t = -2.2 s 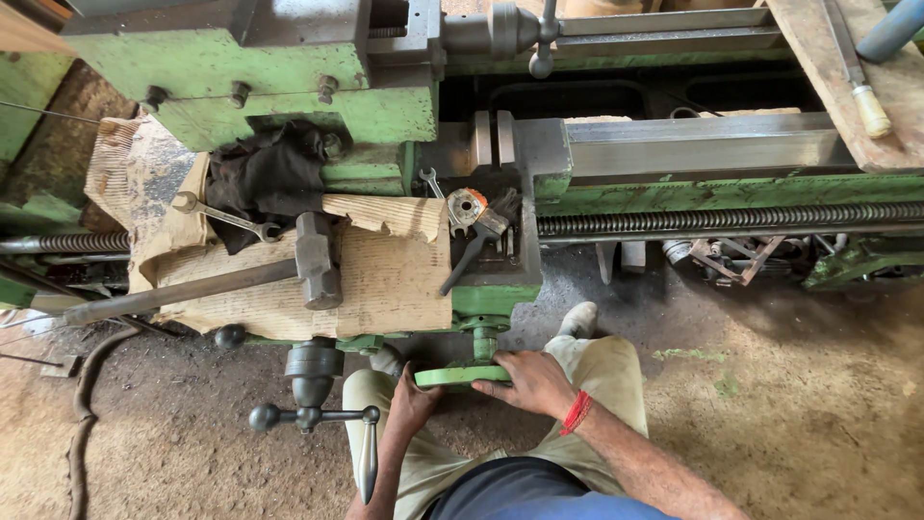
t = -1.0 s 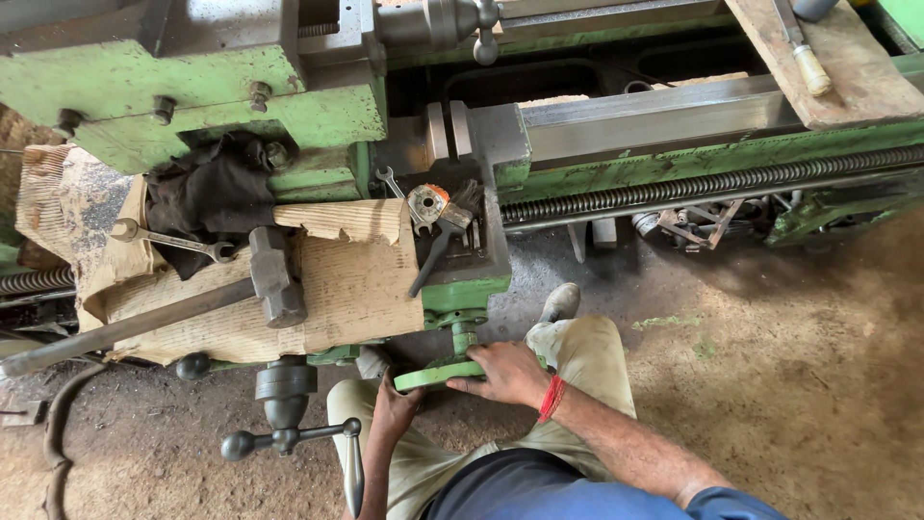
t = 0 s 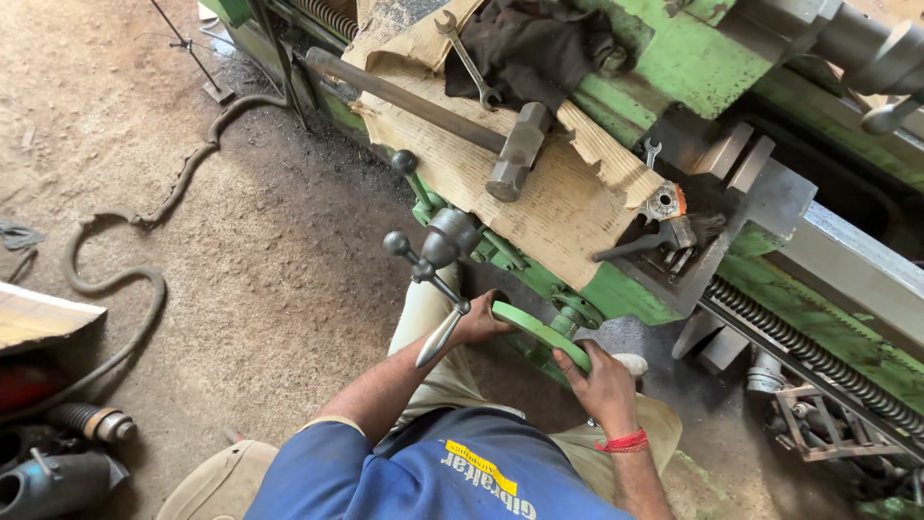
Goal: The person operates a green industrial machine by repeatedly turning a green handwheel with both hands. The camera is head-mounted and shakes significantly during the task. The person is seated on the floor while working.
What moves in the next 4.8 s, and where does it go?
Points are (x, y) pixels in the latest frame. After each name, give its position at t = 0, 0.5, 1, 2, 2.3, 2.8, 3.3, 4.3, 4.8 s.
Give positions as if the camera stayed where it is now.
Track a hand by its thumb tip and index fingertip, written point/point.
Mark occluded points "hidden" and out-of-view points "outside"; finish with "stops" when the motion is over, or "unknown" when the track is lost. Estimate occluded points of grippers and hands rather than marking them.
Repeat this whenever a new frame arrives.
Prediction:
green handwheel: (541, 334) (541, 333) (541, 337) (538, 334) (539, 333) (539, 336) (537, 334) (568, 344) (572, 336)
left hand: (515, 329)/(504, 303) (514, 328)/(504, 299) (516, 331)/(506, 305) (516, 327)/(506, 303) (516, 330)/(507, 303) (517, 334)/(510, 312) (515, 334)/(513, 312) (637, 495)/(674, 482) (653, 449)/(692, 441)
right hand: (555, 354)/(576, 349) (555, 353)/(576, 346) (554, 353)/(576, 348) (549, 350)/(572, 347) (549, 350)/(573, 342) (551, 353)/(575, 343) (549, 357)/(572, 345) (554, 345)/(579, 351) (557, 334)/(583, 344)

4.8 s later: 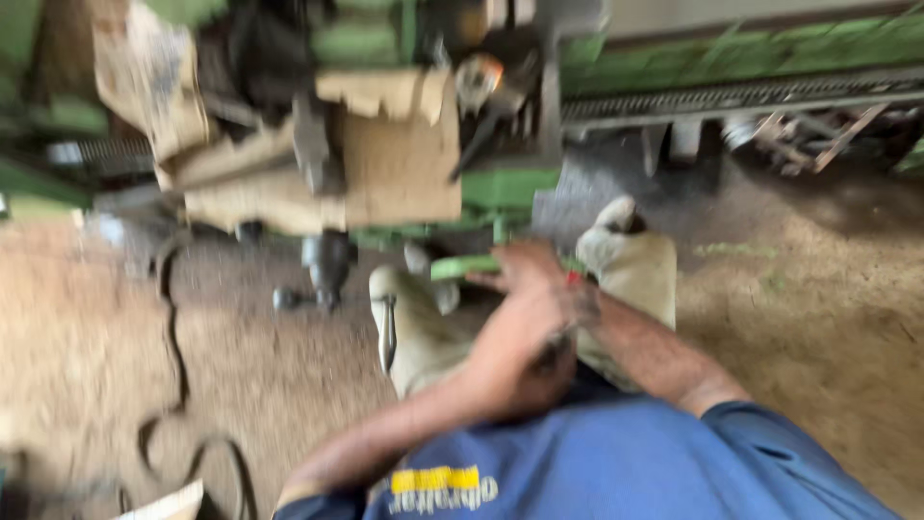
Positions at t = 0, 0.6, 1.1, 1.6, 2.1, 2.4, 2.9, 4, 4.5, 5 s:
green handwheel: (488, 267) (481, 269) (458, 291) (476, 289) (485, 284) (496, 287) (480, 283) (483, 290) (475, 292) (470, 293)
left hand: (563, 334)/(581, 307) (584, 366)/(608, 334) (548, 343)/(557, 307) (472, 318)/(443, 276) (469, 299)/(457, 280) (463, 300)/(449, 281) (448, 290)/(431, 269) (451, 298)/(435, 286) (446, 296)/(430, 280) (442, 290)/(425, 284)
right hand: (471, 277)/(505, 267) (469, 279)/(499, 267) (462, 297)/(481, 272) (458, 292)/(485, 279) (497, 291)/(484, 280) (523, 287)/(523, 263) (505, 294)/(520, 261) (511, 297)/(523, 270) (498, 304)/(515, 273) (489, 304)/(511, 277)

